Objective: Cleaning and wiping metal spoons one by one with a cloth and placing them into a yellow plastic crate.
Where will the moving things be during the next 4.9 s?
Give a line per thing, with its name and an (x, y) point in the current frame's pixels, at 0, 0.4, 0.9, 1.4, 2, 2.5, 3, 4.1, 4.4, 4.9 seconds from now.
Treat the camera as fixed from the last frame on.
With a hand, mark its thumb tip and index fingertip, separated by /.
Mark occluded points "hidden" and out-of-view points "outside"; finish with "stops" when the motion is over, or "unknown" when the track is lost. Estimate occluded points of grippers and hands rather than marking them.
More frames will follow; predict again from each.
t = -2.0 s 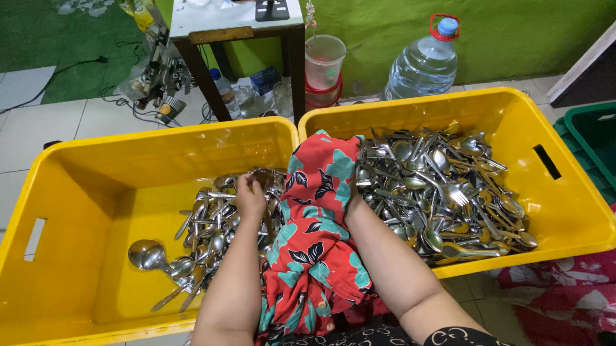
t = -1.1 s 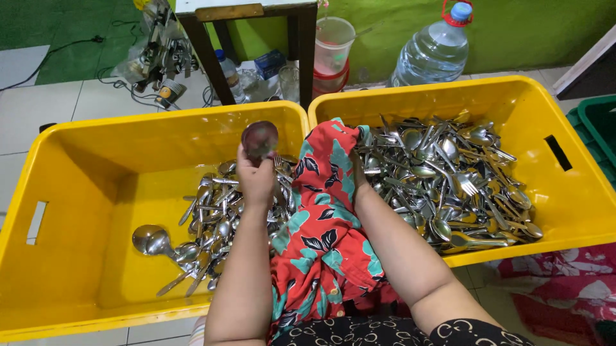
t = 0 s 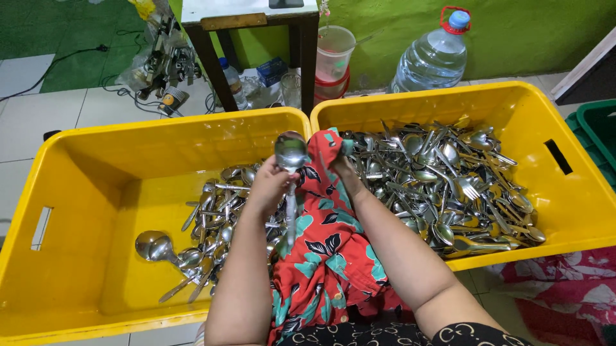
red floral cloth: (323, 231) (330, 239) (336, 234) (330, 233) (329, 255) (333, 241) (333, 243) (343, 231) (349, 230) (346, 225)
large round serving spoon: (291, 161) (318, 154) (347, 137) (329, 151) (309, 203) (305, 192) (302, 185) (341, 158) (355, 151) (355, 128)
left hand: (293, 177)/(287, 154) (317, 182)/(306, 154) (324, 177)/(328, 180) (293, 180)/(301, 179) (285, 210)/(289, 216) (274, 198)/(279, 204) (276, 196)/(280, 198) (310, 175)/(315, 178) (328, 177)/(330, 180) (327, 173)/(335, 174)
right hand: (325, 170)/(323, 167) (314, 162)/(319, 153) (343, 140)/(351, 134) (333, 148)/(339, 141) (331, 217)/(326, 213) (354, 170)/(325, 157) (318, 181)/(317, 171) (360, 127)/(363, 133) (384, 137)/(378, 141) (348, 141)/(349, 145)

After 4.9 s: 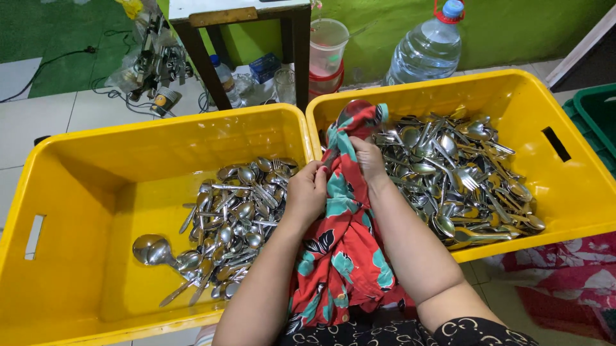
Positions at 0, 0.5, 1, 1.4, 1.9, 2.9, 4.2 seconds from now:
large round serving spoon: (349, 123) (349, 142) (356, 124) (342, 115) (344, 113) (348, 115) (377, 110)
left hand: (322, 169)/(331, 171) (330, 179)/(332, 181) (326, 174)/(330, 174) (317, 165)/(326, 172) (321, 164)/(328, 171) (319, 165)/(327, 171) (347, 185)/(342, 191)
right hand: (342, 137)/(344, 140) (361, 128)/(369, 128) (360, 122)/(357, 125) (337, 147)/(341, 138) (343, 135)/(346, 138) (332, 149)/(332, 161) (372, 120)/(372, 127)

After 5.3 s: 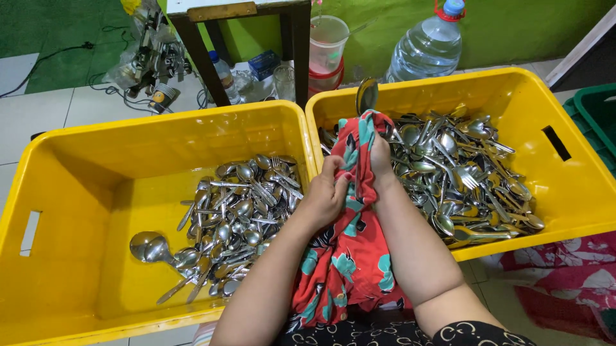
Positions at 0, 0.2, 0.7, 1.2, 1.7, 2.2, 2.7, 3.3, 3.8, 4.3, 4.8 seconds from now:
red floral cloth: (350, 221) (350, 222) (336, 240) (327, 245) (322, 250) (325, 233) (327, 224) stops
large round serving spoon: (366, 108) (354, 107) (304, 139) (275, 143) (237, 145) (369, 97) (463, 167) stops
left hand: (348, 176)/(346, 163) (342, 171)/(339, 179) (302, 149)/(307, 156) (268, 146)/(274, 150) (226, 146)/(235, 148) (250, 147)/(252, 157) (289, 212)/(269, 199) (278, 213)/(266, 211) (274, 215)/(258, 205) (270, 200)/(270, 204) (270, 167)/(268, 168)
right hand: (373, 126)/(366, 137) (347, 120)/(339, 137) (318, 169)/(316, 167) (296, 184)/(296, 186) (298, 212)/(290, 207) (315, 152)/(319, 138) (338, 137)/(336, 130) (335, 130)/(327, 137) stops

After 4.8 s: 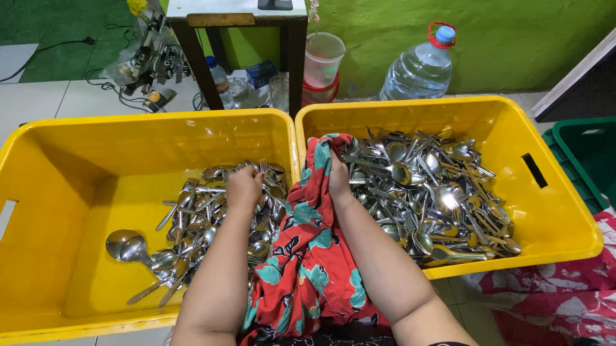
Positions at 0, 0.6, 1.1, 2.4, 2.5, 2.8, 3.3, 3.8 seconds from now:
red floral cloth: (308, 242) (309, 242) (314, 237) (321, 236) stops
metal tablespoon: (241, 169) (231, 165) (301, 160) (315, 171) (315, 172) (318, 173) (322, 172) (316, 173)
left hand: (259, 179)/(257, 180) (246, 161)/(246, 164) (291, 168)/(290, 168) (317, 192)/(317, 189) (318, 193)/(318, 190) (317, 194)/(317, 191) (320, 196)/(320, 195) (314, 192)/(316, 192)
right hand: (329, 146)/(320, 158) (330, 148)/(323, 153) (314, 158)/(317, 147) (325, 150)/(323, 169) (322, 150)/(320, 165) (323, 159)/(322, 146) (345, 150)/(343, 154) (322, 161)/(322, 143)

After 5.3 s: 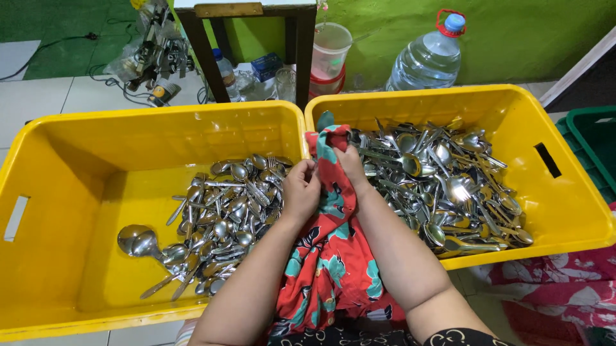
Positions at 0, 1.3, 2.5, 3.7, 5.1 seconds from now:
red floral cloth: (330, 231) (329, 232) (320, 246) (312, 246) (316, 230)
metal tablespoon: (322, 135) (335, 153) (296, 159) (254, 159) hidden
left hand: (319, 169)/(320, 172) (332, 168)/(325, 179) (291, 150)/(292, 160) (225, 138)/(236, 148) (269, 218)/(260, 207)
right hand: (323, 148)/(319, 143) (338, 143)/(332, 150) (300, 173)/(306, 182) (289, 177)/(295, 184) (324, 145)/(315, 154)

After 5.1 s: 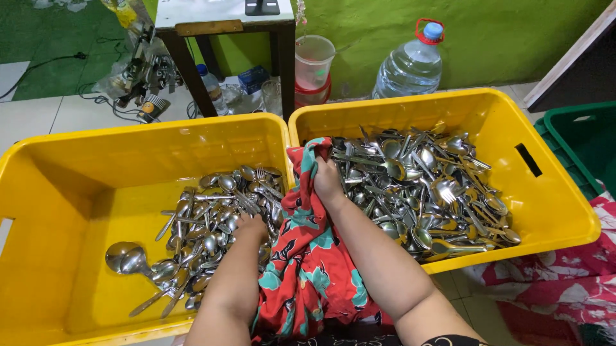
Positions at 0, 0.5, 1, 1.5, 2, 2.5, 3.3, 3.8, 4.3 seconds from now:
metal tablespoon: hidden hidden (244, 176) (242, 172) (229, 188) (272, 200) (287, 205) (310, 179) (310, 177)
left hand: (264, 230)/(255, 219) (271, 220)/(267, 219) (255, 170)/(256, 177) (251, 177)/(236, 172) (252, 204)/(238, 188) (284, 221)/(276, 209) (295, 176)/(295, 190) (319, 198)/(316, 190) (311, 189)/(312, 193)
right hand: (314, 157)/(306, 166) (316, 159)/(310, 170) (313, 150)/(305, 161) (315, 154)/(308, 163) (317, 157)/(310, 168) (318, 161)/(311, 171) (301, 173)/(297, 160) (313, 157)/(308, 150) (322, 147)/(315, 166)

